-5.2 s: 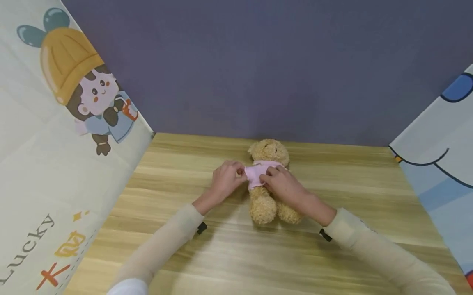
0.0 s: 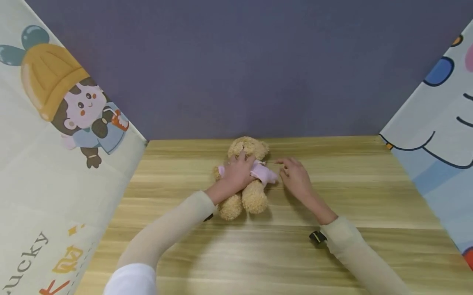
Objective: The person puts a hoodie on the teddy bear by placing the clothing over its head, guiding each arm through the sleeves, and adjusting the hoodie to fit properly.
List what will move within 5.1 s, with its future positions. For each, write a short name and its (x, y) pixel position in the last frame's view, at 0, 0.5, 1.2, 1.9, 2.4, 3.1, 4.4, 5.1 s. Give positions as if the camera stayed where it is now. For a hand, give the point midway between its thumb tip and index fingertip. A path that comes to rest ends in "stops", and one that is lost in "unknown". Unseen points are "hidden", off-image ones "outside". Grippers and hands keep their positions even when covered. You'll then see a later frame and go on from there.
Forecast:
small pink hoodie: (258, 172) (257, 167) (262, 170) (258, 169) (255, 167) (255, 168) (256, 173) (243, 172)
right hand: (277, 169) (277, 172) (273, 172) (268, 171) (260, 172) (253, 177) (268, 170) (273, 171)

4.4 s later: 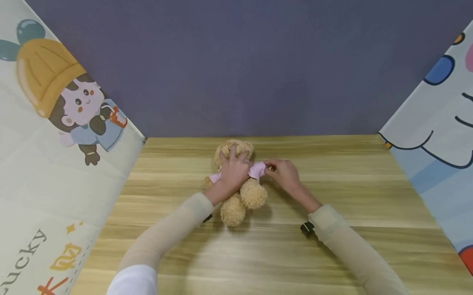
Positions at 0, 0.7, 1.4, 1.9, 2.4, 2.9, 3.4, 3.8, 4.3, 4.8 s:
tan teddy bear: (238, 180) (243, 179) (256, 183) (255, 184) (255, 185) (255, 178) (257, 183) (257, 176) (261, 180) (262, 171)
small pink hoodie: (254, 170) (242, 170) (252, 174) (254, 178) (254, 180) (254, 169) (256, 176) (255, 168) (260, 174) (260, 165)
right hand: (267, 168) (272, 169) (279, 167) (277, 174) (278, 180) (275, 170) (274, 177) (276, 169) (283, 172) (282, 163)

